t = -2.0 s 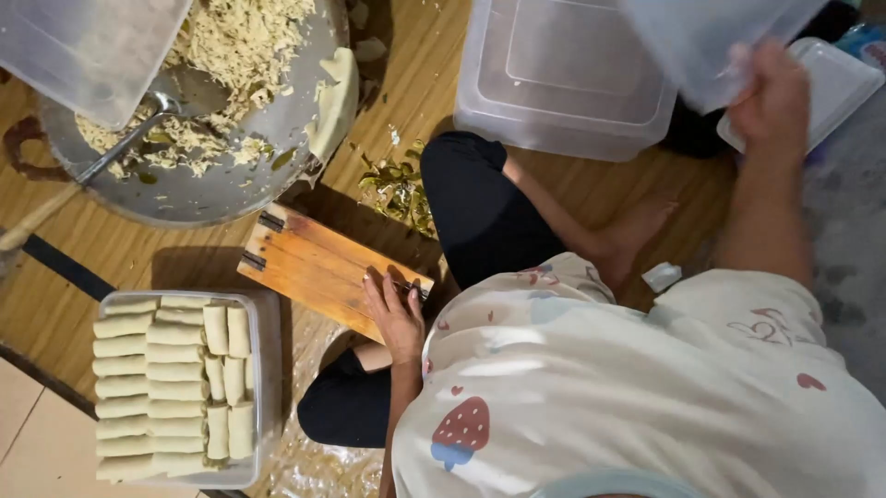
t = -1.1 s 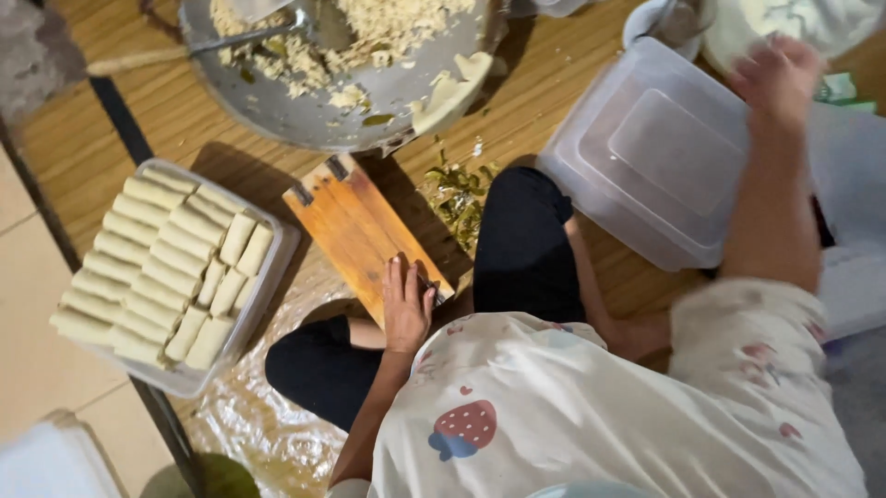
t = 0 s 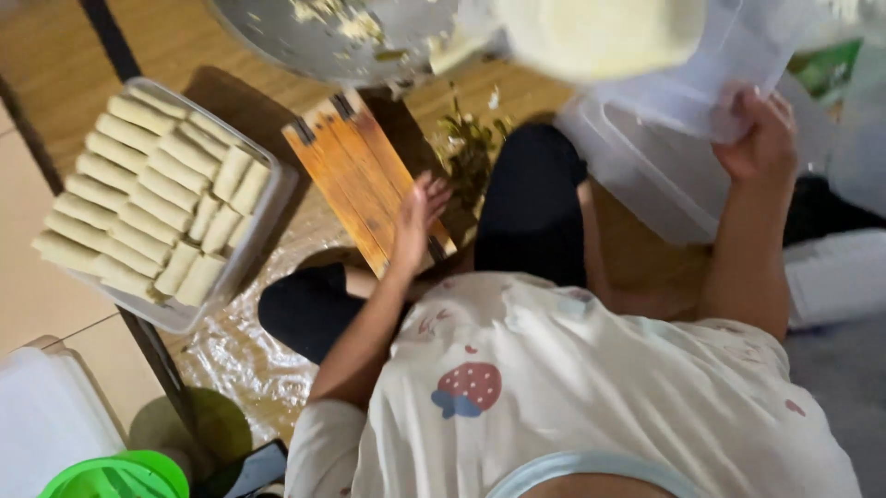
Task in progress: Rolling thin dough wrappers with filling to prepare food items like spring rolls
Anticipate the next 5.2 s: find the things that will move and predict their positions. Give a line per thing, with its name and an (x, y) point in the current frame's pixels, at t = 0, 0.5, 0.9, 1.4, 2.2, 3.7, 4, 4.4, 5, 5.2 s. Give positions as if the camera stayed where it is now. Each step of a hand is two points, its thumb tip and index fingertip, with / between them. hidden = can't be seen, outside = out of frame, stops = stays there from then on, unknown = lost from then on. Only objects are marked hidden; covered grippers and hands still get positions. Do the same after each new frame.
shallow clear plastic tray: (658, 48) (610, 179) (615, 172) (600, 170) stops
yellowish round dough wrapper: (616, 28) (606, 195) (608, 178) (602, 180) (600, 181) (596, 176) (593, 176) (596, 174) (629, 185) (651, 187)
whitish round dough wrapper: (533, 28) (542, 201) (540, 178) (546, 186) stops
left hand: (420, 194)/(431, 176) (516, 223)/(512, 222) (512, 190)/(508, 190) (596, 255)/(606, 210) (596, 271)/(598, 260) (516, 205)/(517, 186) stops
right hand: (743, 102)/(738, 107) (710, 205)/(722, 207) (630, 214)/(618, 195) (624, 225)/(600, 206) (624, 238)/(631, 239) (547, 203)/(552, 193) (529, 205)/(562, 204) (578, 182)/(581, 187) (664, 181)/(665, 159) (700, 185)/(701, 167)

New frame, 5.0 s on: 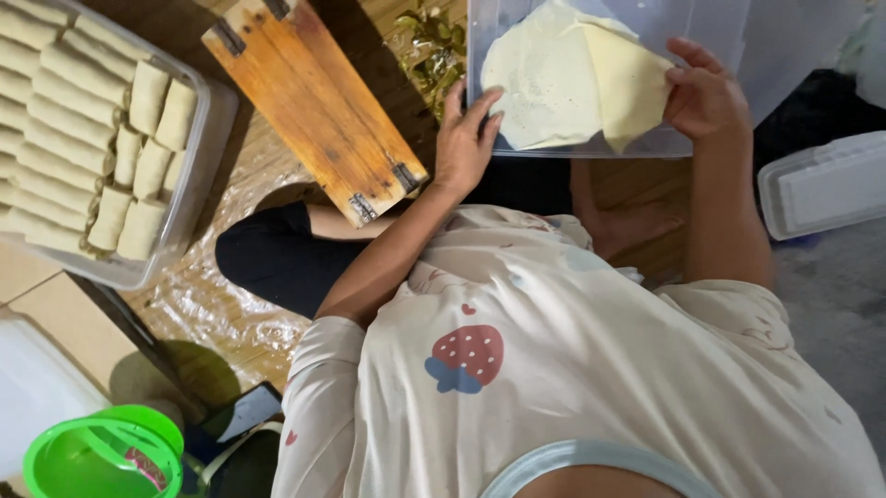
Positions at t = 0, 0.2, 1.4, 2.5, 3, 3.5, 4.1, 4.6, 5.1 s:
yellowish round dough wrapper: (627, 83) (650, 85) (356, 196) (379, 143) (317, 140) (345, 140) (305, 74) (332, 113) (333, 114)
left hand: (497, 115)/(500, 93) (498, 116)/(500, 93) (267, 188)/(291, 194) (315, 237)/(309, 173) (248, 216)/(221, 223) (271, 177)/(267, 171) (267, 155)/(270, 115) (345, 184)/(302, 160) (307, 181)/(258, 150)
right hand: (670, 75)/(672, 46) (710, 79)/(713, 55) (284, 141)/(275, 138) (290, 169)/(313, 183) (315, 154)/(293, 151) (330, 126)/(314, 128) (345, 102)/(320, 96) (370, 170)/(349, 137) outside

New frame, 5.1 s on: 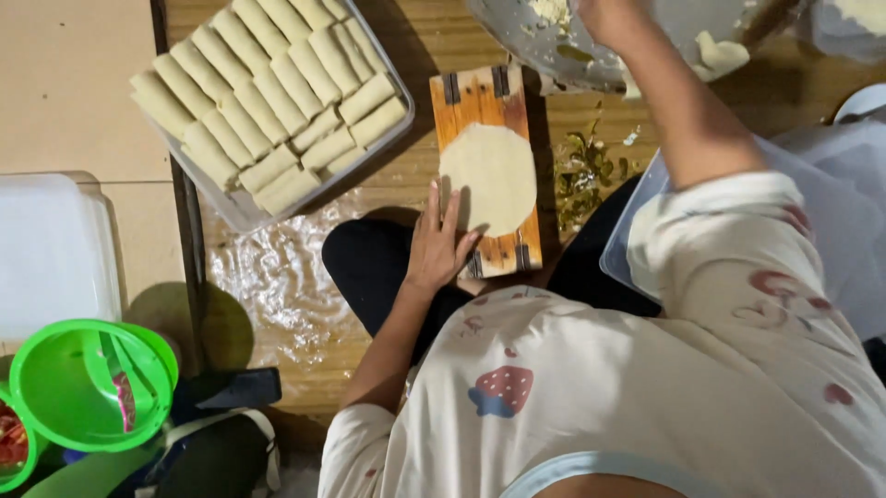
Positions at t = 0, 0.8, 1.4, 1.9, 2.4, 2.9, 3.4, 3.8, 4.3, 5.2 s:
pinch of shredded filling: hidden (501, 130) (484, 216) (483, 215) (482, 218) (481, 219) (483, 218) (490, 216) (501, 213) (489, 220)
left hand: (476, 233)/(455, 193) (467, 237)/(448, 204) (480, 224)/(478, 224) (475, 219)/(470, 218) (463, 214)/(467, 224) (464, 220)/(463, 216) (470, 218)/(471, 204) (483, 222)/(481, 204) (493, 213)/(492, 208) (481, 215)/(476, 211)
right hand: (577, 5)/(593, 10) (515, 143)/(509, 138) (501, 217)/(493, 207) (494, 214)/(488, 208) (497, 208)/(493, 204) (489, 219)/(486, 210) (502, 221)/(488, 206) (506, 213)/(499, 213) (533, 199)/(533, 201) (498, 217)/(493, 214)

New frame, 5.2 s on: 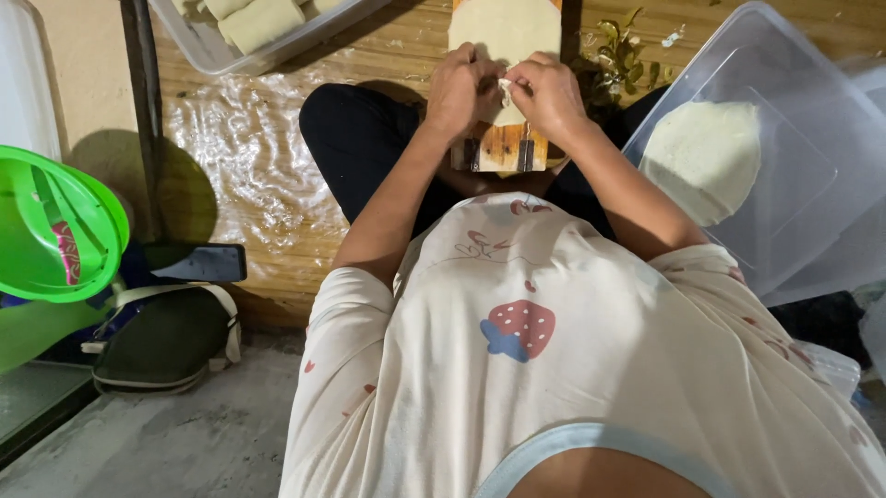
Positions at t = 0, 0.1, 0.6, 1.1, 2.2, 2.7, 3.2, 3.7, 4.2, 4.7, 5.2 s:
pinch of shredded filling: (504, 86) (504, 82) (502, 86) (500, 82) (511, 82) (497, 78) (497, 78) (497, 78) (504, 77) (503, 65) hidden
left hand: (495, 78)/(490, 72) (494, 93)/(494, 58) (487, 98)/(472, 85) (478, 92)/(483, 83) (495, 94)/(493, 86) (479, 120)/(480, 123) (499, 115)/(504, 116) (498, 117)/(502, 120) (494, 107)/(491, 79) (479, 72)/(478, 67) (519, 129)/(512, 76)
right hand: (515, 86)/(509, 81) (515, 92)/(508, 72) (500, 104)/(499, 76) (501, 100)/(503, 100) (595, 71)/(600, 53) (526, 92)/(522, 95) (514, 92)/(514, 88) (514, 79)/(513, 72) (522, 92)/(519, 87) (525, 77)/(529, 72) (526, 73)/(521, 74)

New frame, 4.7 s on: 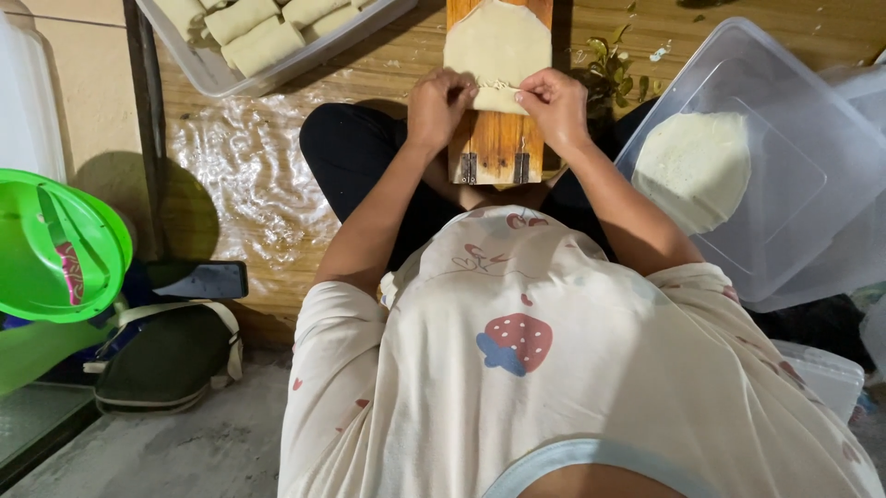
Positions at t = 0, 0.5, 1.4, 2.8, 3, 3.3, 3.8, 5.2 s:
yellowish round dough wrapper: (498, 58) (496, 58) (498, 68) (488, 60) (486, 62) (480, 66) (480, 55) (490, 55)
left hand: (473, 91)/(472, 87) (513, 144)/(505, 94) (522, 149)/(519, 104) (499, 123)/(501, 89) (512, 128)/(501, 89) (460, 106)/(436, 83) (457, 100)/(454, 98) (485, 100)/(488, 82)
right hand: (518, 95)/(521, 91) (518, 91)/(514, 92) (554, 98)/(547, 67) (531, 160)/(540, 124) (533, 152)/(538, 123) (501, 104)/(498, 100) (464, 84)/(460, 88) outside/(487, 16)

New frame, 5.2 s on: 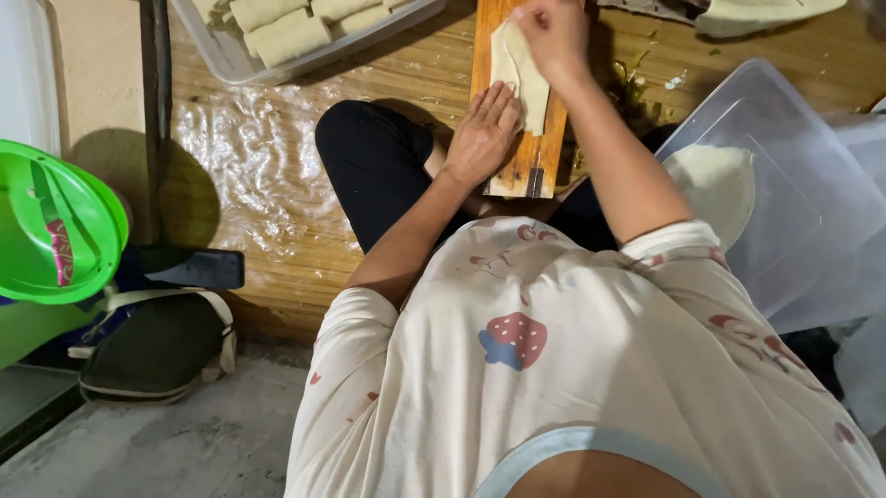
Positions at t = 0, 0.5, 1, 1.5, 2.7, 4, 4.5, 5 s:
yellowish round dough wrapper: (519, 75) (528, 79) (523, 73) (520, 72) (527, 83) (528, 63) (533, 55) (535, 39)
left hand: (510, 119)/(515, 101) (518, 130)/(512, 93) (512, 37)/(516, 32) (497, 14)/(502, 24) (513, 131)/(513, 110) (513, 90)/(508, 82) (528, 78)/(518, 60) (509, 30)/(518, 4)
right hand: (517, 15)/(522, 37) (533, 139)/(540, 122) (515, 72)/(519, 73) (531, 76)/(528, 90) (535, 145)/(540, 130) (542, 103)/(533, 82) (545, 80)/(541, 60) (553, 40)/(549, 27)

